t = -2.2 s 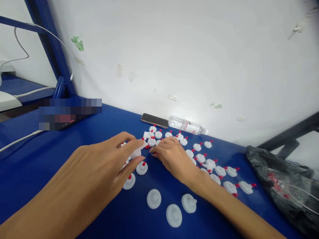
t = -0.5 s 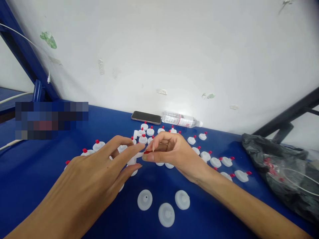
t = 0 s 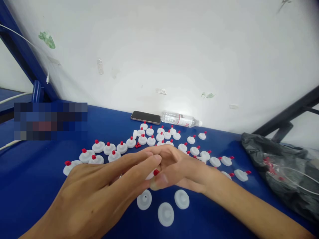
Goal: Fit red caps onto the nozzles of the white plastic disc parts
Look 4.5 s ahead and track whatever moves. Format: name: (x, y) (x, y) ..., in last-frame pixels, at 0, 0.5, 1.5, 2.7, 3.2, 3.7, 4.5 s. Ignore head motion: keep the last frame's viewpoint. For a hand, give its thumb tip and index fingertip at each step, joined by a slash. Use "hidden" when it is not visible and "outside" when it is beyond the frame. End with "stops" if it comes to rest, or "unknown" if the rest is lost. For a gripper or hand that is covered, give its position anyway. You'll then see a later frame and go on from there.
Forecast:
white plastic nozzle disc: (144, 200) (144, 200) (135, 187) (124, 160) (123, 160) (126, 158) (135, 173)
small red cap: (156, 172) (153, 171) (149, 171) stops
small red cap: hidden hidden hidden (134, 162) (131, 163) (134, 167) (140, 172)
right hand: (151, 191)/(132, 167) (139, 180)/(140, 163) (153, 148)/(140, 149) (137, 163)/(139, 163) (138, 161)/(139, 164) (134, 172)/(132, 143) (147, 166)/(144, 158)

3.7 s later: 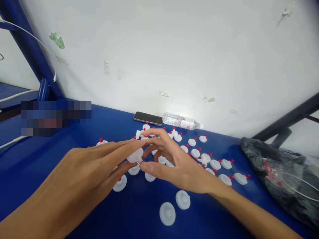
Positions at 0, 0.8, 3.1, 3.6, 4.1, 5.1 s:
white plastic nozzle disc: (135, 155) (140, 171) (138, 196) stops
white plastic nozzle disc: (167, 213) (167, 213) (126, 155) (131, 154) (137, 157) (145, 161)
small red cap: (142, 164) (145, 171) (139, 193) stops
small red cap: hidden hidden (143, 154) (148, 156) (156, 170) (146, 157)
left hand: (126, 157)/(146, 146) (128, 177)/(142, 171) (118, 156)/(134, 154) (125, 158)/(140, 142) unknown
right hand: (140, 170)/(138, 142) (153, 164)/(149, 157) (138, 165)/(138, 153) (147, 166)/(145, 143) (148, 182)/(132, 155) (150, 153)/(148, 154)

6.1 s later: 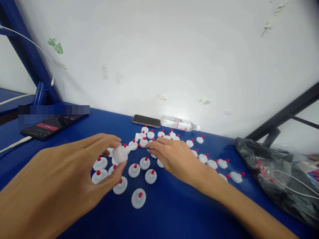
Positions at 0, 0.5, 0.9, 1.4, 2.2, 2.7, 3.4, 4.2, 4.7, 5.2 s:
white plastic nozzle disc: (120, 154) (97, 155) (107, 153) (122, 154) (128, 156) (129, 155) (141, 161) (169, 158) (174, 201) (168, 190)
small red cap: hidden hidden hidden (143, 149) (143, 153) (144, 153) (156, 152) (173, 151) (171, 170) (170, 186)
left hand: (114, 157)/(117, 148) (109, 153)/(110, 152) (113, 154)/(113, 151) (125, 156)/(125, 151) (124, 160)/(130, 155) (130, 158)/(133, 153) (145, 162)/(150, 149) unknown
right hand: (149, 151)/(145, 149) (143, 148)/(144, 149) (144, 150)/(145, 151) (143, 151)/(144, 153) (141, 153)/(144, 157) (140, 155)/(146, 158) (150, 147)/(133, 166) (170, 142)/(161, 156) (172, 185)/(167, 193) (180, 180)/(171, 172)

